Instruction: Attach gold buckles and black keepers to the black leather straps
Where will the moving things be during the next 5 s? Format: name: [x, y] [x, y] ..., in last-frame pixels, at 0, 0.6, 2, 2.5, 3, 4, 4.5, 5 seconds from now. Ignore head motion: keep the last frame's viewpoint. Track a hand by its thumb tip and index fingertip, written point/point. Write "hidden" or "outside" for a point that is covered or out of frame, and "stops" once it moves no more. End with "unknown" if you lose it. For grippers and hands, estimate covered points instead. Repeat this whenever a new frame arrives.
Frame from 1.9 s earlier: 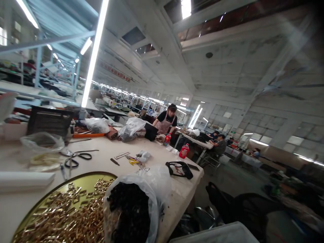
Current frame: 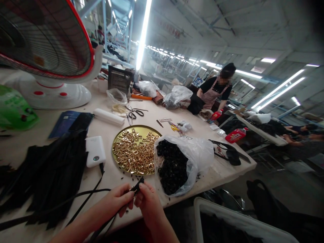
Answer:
black leather strap: [135, 188] [135, 190] [139, 194] [140, 193] [138, 194] hidden hidden [135, 189]
gold buckle: [136, 190] [136, 192] [139, 195] [138, 196] [136, 197] hidden hidden hidden
left hand: [140, 192]/[134, 201] [139, 193]/[133, 204] [143, 196]/[136, 205] [141, 196]/[137, 207] [140, 197]/[135, 207] unknown
right hand: [141, 184]/[141, 191] [140, 187]/[141, 193] [144, 189]/[145, 196] [143, 192]/[142, 197] [137, 196]/[140, 199] unknown

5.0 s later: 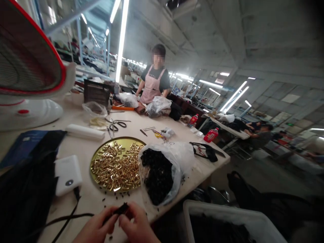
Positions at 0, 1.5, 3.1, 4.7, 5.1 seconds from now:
black leather strap: [119, 211] [125, 190] hidden hidden hidden
left hand: [120, 215]/[118, 217] [127, 193]/[123, 200] unknown
right hand: [126, 213]/[125, 205] [131, 189]/[135, 185] unknown

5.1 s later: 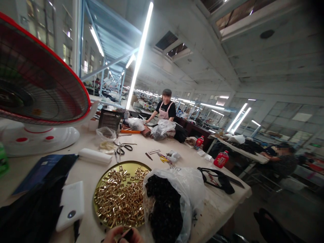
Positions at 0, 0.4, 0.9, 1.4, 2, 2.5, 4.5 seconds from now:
black leather strap: hidden hidden [129, 242] outside outside outside outside

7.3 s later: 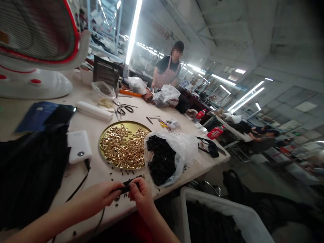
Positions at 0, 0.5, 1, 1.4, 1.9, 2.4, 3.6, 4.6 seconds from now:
black leather strap: hidden hidden [113, 209] [120, 201] [121, 202] [122, 204] [126, 186] [109, 174]
small black keeper loop: hidden hidden hidden hidden hidden [142, 182] [132, 182] hidden
right hand: [136, 181]/[133, 184] [154, 169]/[153, 166] [156, 171]/[155, 168] [162, 170]/[159, 166] [158, 172]/[155, 168] [145, 180]/[142, 178] [129, 187]/[129, 184] [126, 166]/[123, 168]

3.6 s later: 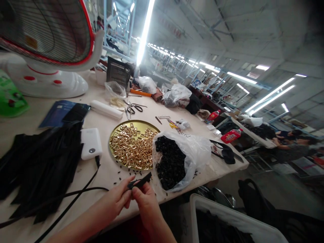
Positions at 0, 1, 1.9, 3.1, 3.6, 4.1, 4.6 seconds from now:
black leather strap: [133, 187] [116, 173] [123, 181] [129, 187] [132, 186] [130, 192] [134, 191]
gold buckle: hidden [134, 167] [131, 182] [137, 181] [132, 187] hidden hidden
left hand: [134, 190]/[135, 180] [128, 171]/[126, 176] [130, 183]/[132, 184] [132, 189]/[134, 193] [133, 187]/[128, 195] [134, 191]/[127, 204] [136, 193]/[127, 206]
right hand: [136, 189]/[136, 185] [134, 166]/[130, 167] [128, 186]/[129, 180] [141, 177]/[136, 175] [139, 180]/[136, 186] [137, 188]/[137, 193] [136, 191]/[137, 193]

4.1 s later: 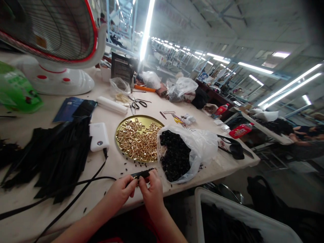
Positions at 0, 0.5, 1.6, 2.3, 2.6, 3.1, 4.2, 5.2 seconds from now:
black leather strap: [136, 181] [139, 180] [137, 176] [141, 176] [140, 177] [139, 177] [144, 172] [137, 169]
small black keeper loop: hidden hidden hidden hidden hidden hidden [156, 163] [144, 164]
left hand: [139, 180]/[133, 191] [141, 182]/[132, 193] [140, 181]/[136, 187] [144, 178]/[142, 181] [143, 178]/[140, 182] [143, 178]/[140, 182] [146, 173]/[143, 177] [139, 171]/[137, 176]
right hand: [142, 177]/[142, 182] [141, 180]/[142, 182] [140, 180]/[140, 177] [168, 159]/[167, 159] [171, 161]/[170, 163] [163, 158]/[163, 157] [158, 162]/[155, 158] [147, 163]/[143, 162]

